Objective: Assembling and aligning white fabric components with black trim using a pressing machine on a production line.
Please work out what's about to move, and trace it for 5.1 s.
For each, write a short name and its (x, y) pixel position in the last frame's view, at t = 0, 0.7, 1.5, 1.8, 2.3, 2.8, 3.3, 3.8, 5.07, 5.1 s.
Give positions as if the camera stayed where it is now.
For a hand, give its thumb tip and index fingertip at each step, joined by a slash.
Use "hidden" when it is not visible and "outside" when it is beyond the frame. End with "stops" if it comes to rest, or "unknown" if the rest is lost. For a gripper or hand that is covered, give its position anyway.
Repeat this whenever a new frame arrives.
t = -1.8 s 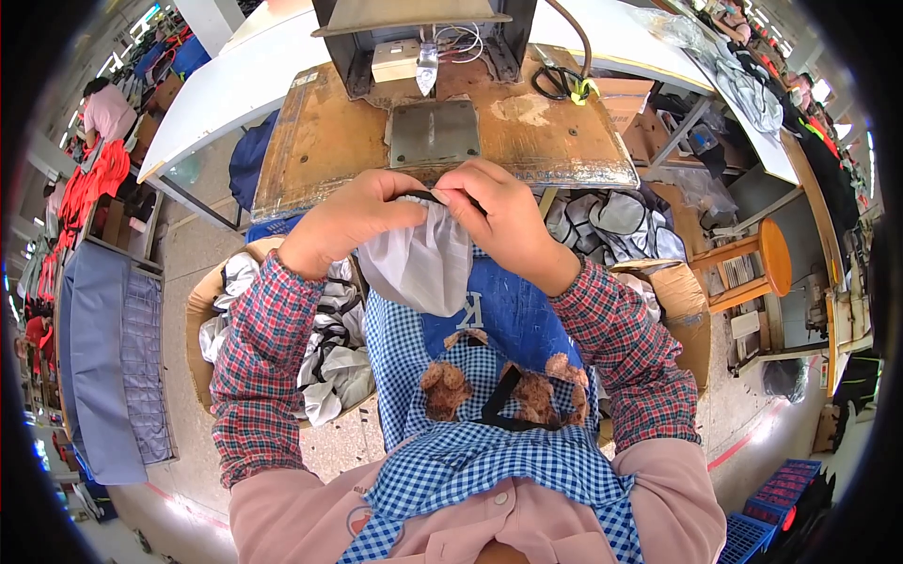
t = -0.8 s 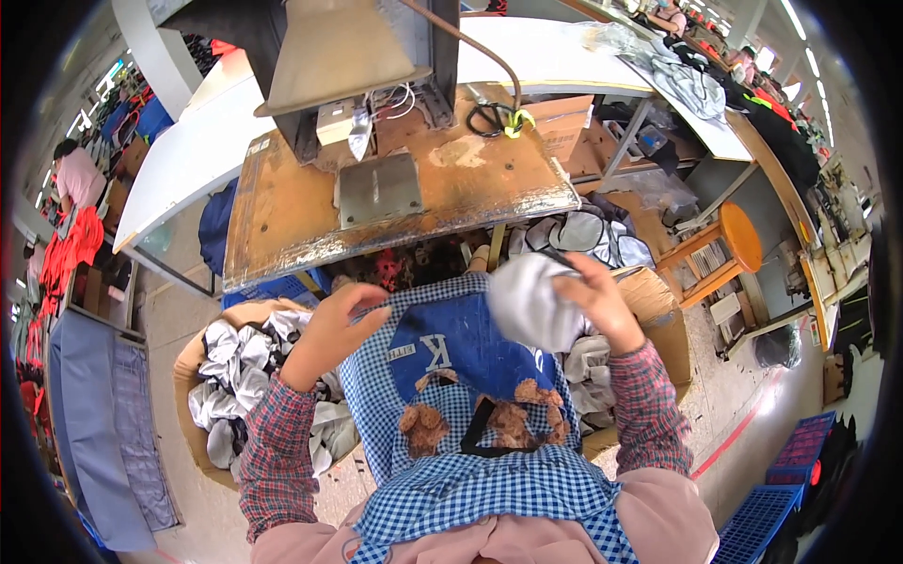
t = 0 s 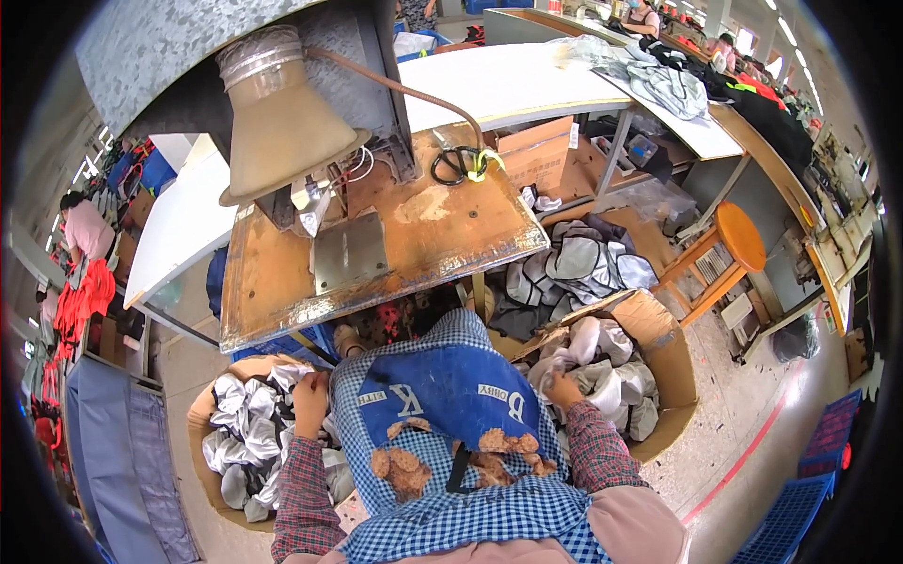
white fabric pouch with black trim: hidden hidden (238, 424) (289, 400) (389, 384) (427, 441) (411, 448) (428, 453) (406, 453) (406, 452)
left hand: (324, 377)/(323, 378) (291, 440)/(280, 434) (237, 433)/(235, 429) (277, 418)/(276, 402) (393, 421)/(374, 386) (428, 433)/(412, 398) (399, 417)/(391, 418) (422, 421)/(420, 425) (409, 431)/(415, 417) (409, 431)/(414, 418)
right hand: (544, 386)/(556, 369) (540, 352)/(535, 354) (537, 335)/(532, 332) (423, 381)/(415, 380) (423, 380)/(421, 389) (425, 408)/(415, 394) (421, 414)/(417, 410) (421, 416)/(421, 418) (417, 419)/(402, 400) (415, 417)/(401, 400)

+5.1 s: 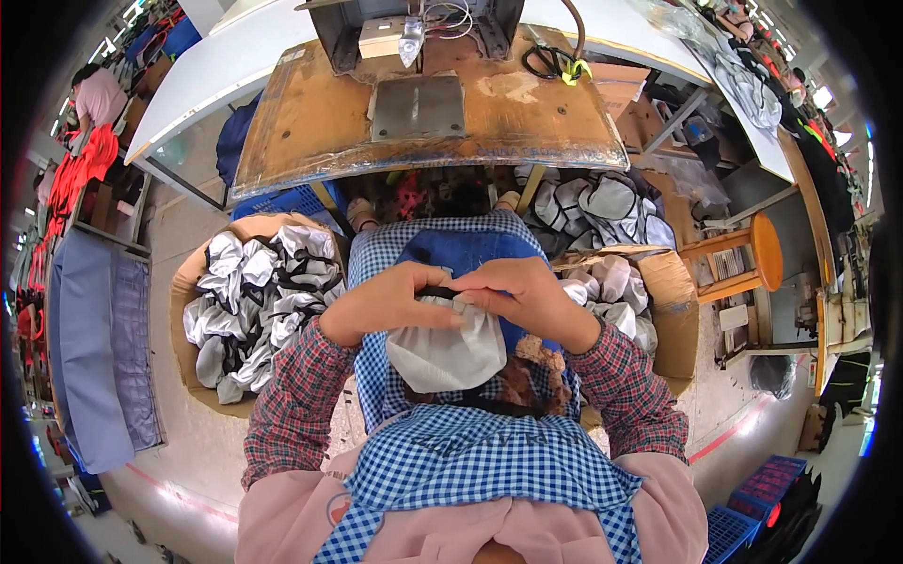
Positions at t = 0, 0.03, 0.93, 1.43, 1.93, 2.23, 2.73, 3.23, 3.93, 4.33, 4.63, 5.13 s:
white fabric pouch with black trim: (444, 344) (444, 342) (418, 344) (441, 333) (421, 344) (412, 338) (388, 267) (360, 177) (358, 125) stops
left hand: (456, 317)/(459, 304) (456, 317)/(459, 304) (433, 325)/(453, 310) (461, 316)/(464, 284) (448, 313)/(454, 299) (439, 310)/(441, 295) (399, 230)/(421, 216) (382, 132)/(398, 125) (366, 113)/(379, 92) (374, 95)/(374, 93) (371, 104)/(379, 91) (374, 84)/(382, 87)
right hand: (468, 305)/(456, 279) (466, 303)/(455, 279) (462, 309)/(454, 293) (473, 294)/(467, 282) (470, 297)/(466, 288) (467, 293)/(465, 285) (452, 217)/(455, 208) (430, 129)/(434, 126) (420, 81)/(425, 87) (422, 77)/(427, 85) (424, 74)/(426, 82) (428, 69)/(427, 83)

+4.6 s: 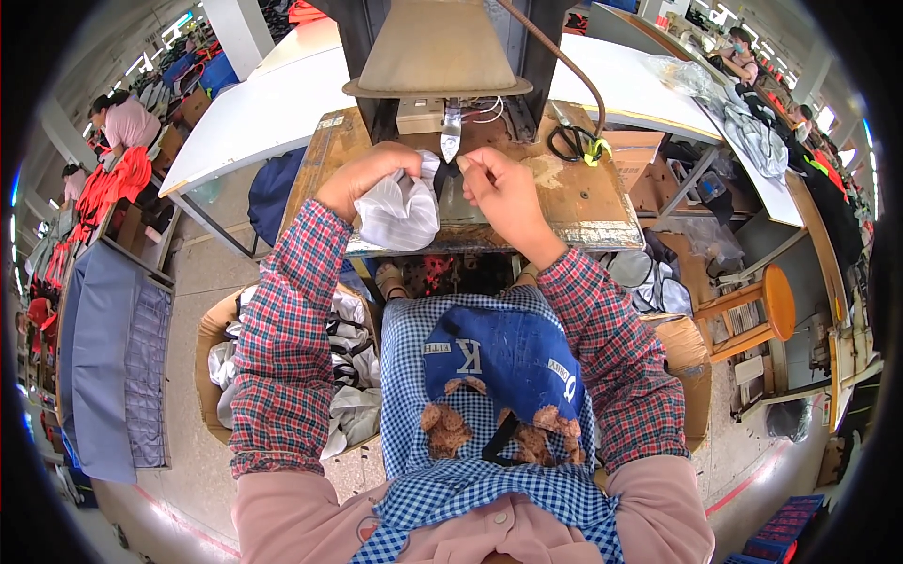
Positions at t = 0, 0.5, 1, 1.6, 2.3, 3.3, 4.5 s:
white fabric pouch with black trim: (399, 207) (398, 208) (401, 232) (443, 282) (413, 348) (412, 233) (423, 225)
left hand: (413, 191)/(421, 178) (416, 172)/(424, 175) (415, 194)/(433, 188) (460, 291)/(454, 244) (439, 312)/(428, 314) (432, 180)/(434, 182) (433, 164)/(440, 173)
right hand: (462, 164)/(462, 171) (465, 160)/(463, 171) (461, 178)/(454, 189) (445, 260)/(443, 273) (454, 295)/(451, 309) (458, 170)/(452, 184) (462, 160)/(456, 166)

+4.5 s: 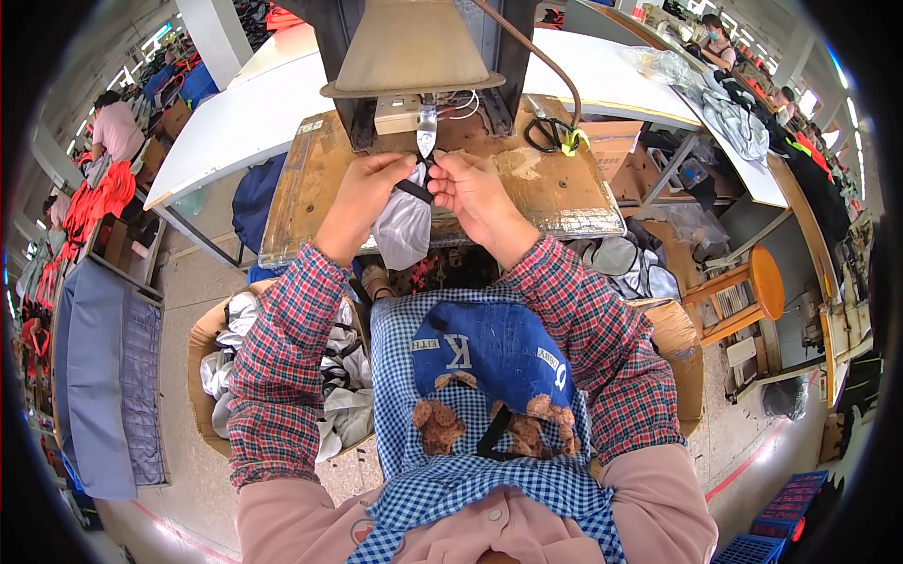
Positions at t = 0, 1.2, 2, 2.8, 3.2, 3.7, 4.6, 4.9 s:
white fabric pouch with black trim: (404, 221) (388, 248) (393, 223) (374, 252) (516, 334) (654, 340) (662, 369) (662, 369)
white fabric pouch with black trim: hidden hidden hidden hidden hidden hidden (246, 342) (235, 373)
left hand: (410, 160)/(418, 169) (396, 191)/(405, 191) (408, 166)/(412, 173) (386, 197)/(392, 194) (470, 291)/(476, 285) (410, 301)/(408, 275) (286, 371)/(267, 365) (256, 382)/(234, 387)
right hand: (439, 155)/(434, 162) (444, 194)/(441, 205) (440, 169)/(435, 171) (436, 220)/(423, 221) (527, 328)/(517, 302) (629, 372)/(645, 353) (630, 368)/(641, 359) (622, 352)/(628, 346)

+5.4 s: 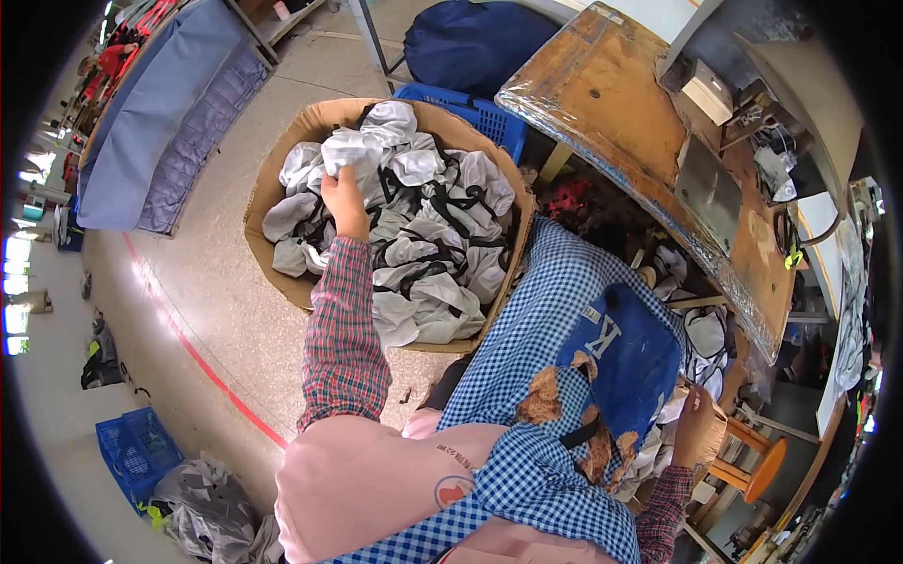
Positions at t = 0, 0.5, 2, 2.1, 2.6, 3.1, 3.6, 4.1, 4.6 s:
white fabric pouch with black trim: (351, 155) (452, 100) (351, 39) (345, 39) (348, 37) (367, 38) (335, 36) (230, 47) (238, 47)
left hand: (352, 172)/(351, 174) (435, 111)/(439, 110) (340, 55)/(340, 46) (337, 55)/(336, 46) (339, 52)/(337, 43) (354, 52)/(356, 48) (324, 52)/(323, 45) (242, 48)/(250, 46) (293, 34)/(272, 46)
right hand: (693, 394)/(696, 388) (588, 352)/(590, 331) (442, 409)/(458, 397) (436, 425)/(450, 404) (434, 429)/(437, 419) (424, 477)/(408, 460) (386, 537)/(363, 541) (400, 429)/(394, 393) (448, 423)/(451, 427)

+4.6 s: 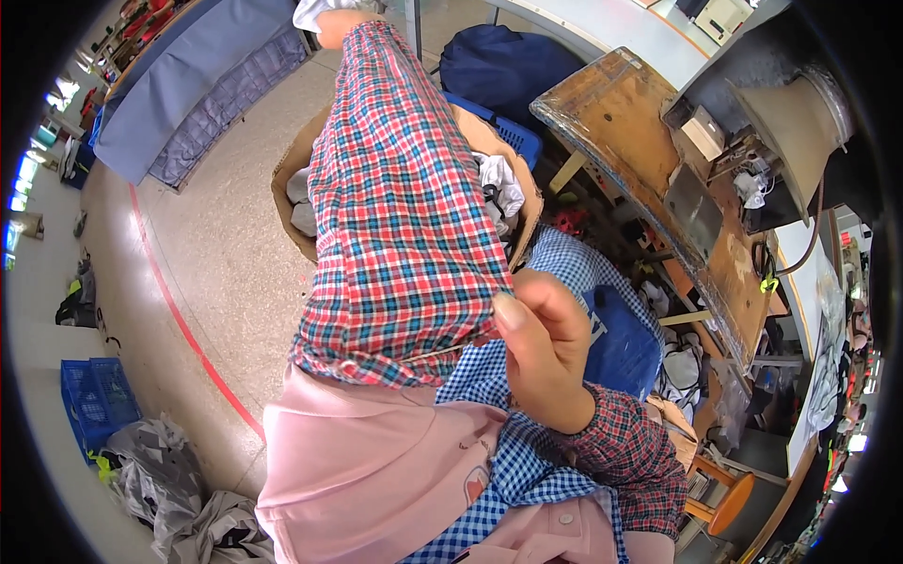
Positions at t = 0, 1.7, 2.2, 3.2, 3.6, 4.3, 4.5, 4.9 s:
white fabric pouch with black trim: (319, 13) (498, 52) (514, 71) (613, 331) (626, 353) (620, 350) (615, 354) (625, 347)
left hand: (372, 16)/(349, 21) (482, 47)/(477, 46) (497, 64)/(494, 58) (588, 290)/(604, 298) (650, 356)/(655, 329) (636, 352)/(636, 320) (629, 359)/(626, 332) (634, 347)/(642, 320)
right hand: (479, 317)/(477, 329) (403, 413)/(388, 390) (417, 460)/(386, 438) (650, 343)/(645, 337) (656, 366)/(660, 349) (656, 335)/(652, 318) (657, 340)/(653, 327) (664, 333)/(663, 325)

